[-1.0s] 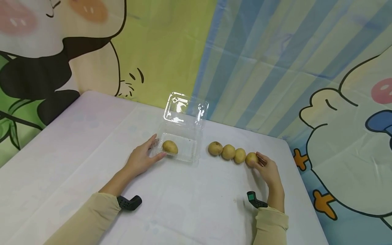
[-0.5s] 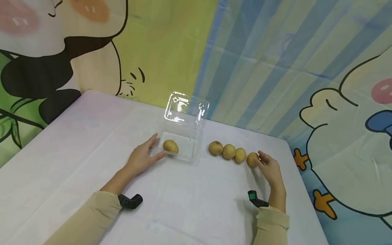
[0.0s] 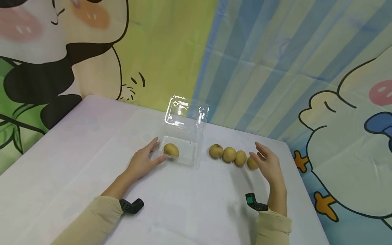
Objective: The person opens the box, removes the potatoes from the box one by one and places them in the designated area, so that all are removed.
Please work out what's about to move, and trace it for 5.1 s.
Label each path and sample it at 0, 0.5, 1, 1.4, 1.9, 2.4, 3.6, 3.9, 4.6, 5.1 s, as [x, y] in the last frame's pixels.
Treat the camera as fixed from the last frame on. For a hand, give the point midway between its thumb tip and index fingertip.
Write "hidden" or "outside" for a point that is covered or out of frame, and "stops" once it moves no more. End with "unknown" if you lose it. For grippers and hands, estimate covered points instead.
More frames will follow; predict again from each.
yellow potato: [171, 150] [171, 150] [171, 150] [168, 149] [168, 147] [168, 143] [169, 137] [171, 135] [189, 138] [212, 143]
right hand: [251, 148] [192, 143] [171, 148] [165, 149] [164, 147] [163, 142] [166, 137] [167, 135] [186, 139] [210, 144]

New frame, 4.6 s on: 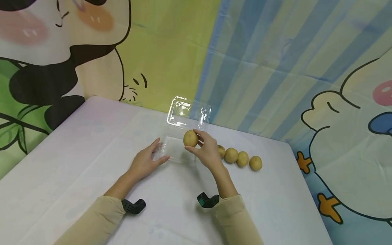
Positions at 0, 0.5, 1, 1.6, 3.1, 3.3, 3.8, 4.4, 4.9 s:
yellow potato: [190, 139] [214, 143] [233, 143] [244, 146] [269, 166] [268, 166] stops
right hand: [188, 139] [212, 144] [232, 144] [243, 146] [270, 165] stops

